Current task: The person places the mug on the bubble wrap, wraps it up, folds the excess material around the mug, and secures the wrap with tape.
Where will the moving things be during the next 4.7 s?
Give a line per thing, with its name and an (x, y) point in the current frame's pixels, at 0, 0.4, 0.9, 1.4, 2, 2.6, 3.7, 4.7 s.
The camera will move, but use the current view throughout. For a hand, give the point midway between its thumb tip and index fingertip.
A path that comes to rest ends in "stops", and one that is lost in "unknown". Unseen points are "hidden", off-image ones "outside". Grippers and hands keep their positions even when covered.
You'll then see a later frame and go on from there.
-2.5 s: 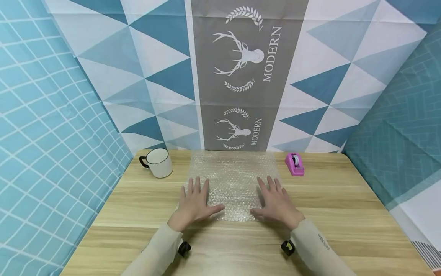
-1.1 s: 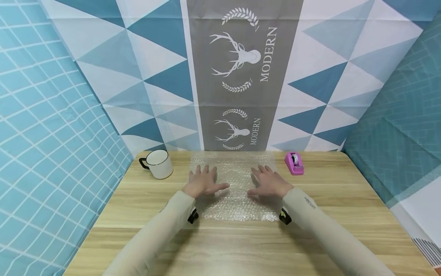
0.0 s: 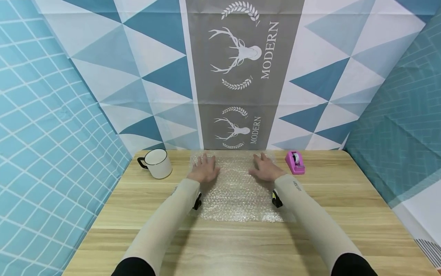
clear bubble wrap sheet: (235, 184) (234, 184) (236, 188) (237, 193) (240, 202) (241, 206) stops
left hand: (213, 162) (212, 166) (213, 170) (213, 176) (214, 186) (216, 188) (214, 186) (160, 159)
right hand: (249, 163) (249, 166) (250, 170) (251, 176) (255, 184) (257, 187) (257, 180) (257, 180)

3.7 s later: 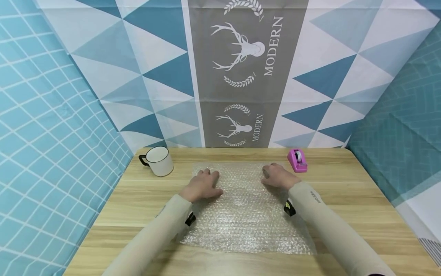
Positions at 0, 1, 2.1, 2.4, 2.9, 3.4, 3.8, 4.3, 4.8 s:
white enamel mug with black handle: (159, 161) (159, 161) (161, 164) (161, 164) (162, 164) (176, 167) (184, 166) (199, 170) (214, 176)
left hand: (216, 185) (162, 157) (161, 164) (160, 168) (159, 168) (169, 172) (177, 172) (192, 177) (209, 183)

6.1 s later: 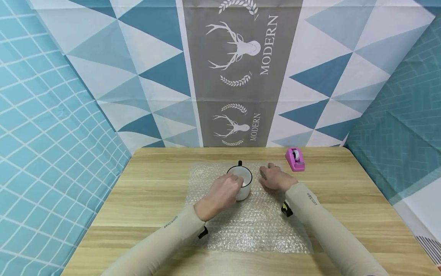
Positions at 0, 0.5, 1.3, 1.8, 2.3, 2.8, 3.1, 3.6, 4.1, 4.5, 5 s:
left hand: (230, 190) (237, 192) (239, 191) (231, 190) (231, 190) (234, 190) (238, 175) (201, 151) (190, 154) (190, 161) (190, 168)

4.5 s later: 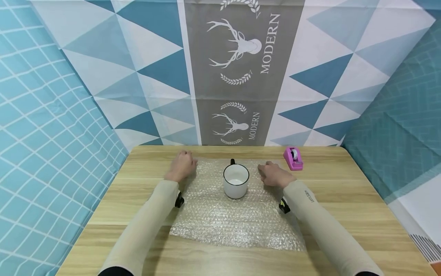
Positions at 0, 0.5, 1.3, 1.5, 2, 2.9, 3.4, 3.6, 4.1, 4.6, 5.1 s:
left hand: (188, 160) (189, 167) (190, 161) (190, 162) (190, 162) (194, 157) (201, 156) (204, 157) (212, 160) (217, 167) (224, 170)

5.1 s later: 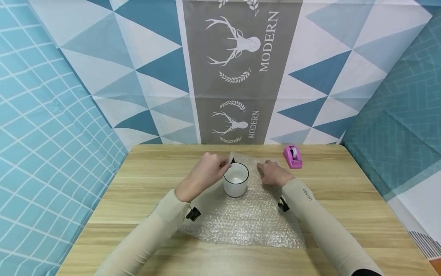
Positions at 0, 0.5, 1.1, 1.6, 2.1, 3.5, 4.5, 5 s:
left hand: (223, 169) (230, 173) (235, 177) (235, 181) (239, 189) (234, 189) stops
right hand: (256, 173) (257, 173) (258, 176) (257, 176) (257, 176) (257, 174) (256, 171) (263, 163)

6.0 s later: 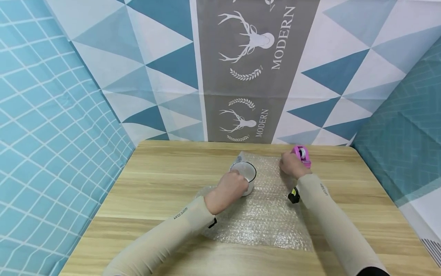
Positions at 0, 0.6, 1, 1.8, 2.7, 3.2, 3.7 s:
right hand: (279, 164) (282, 161) (282, 162) (284, 164) (281, 159) (278, 160) (268, 162)

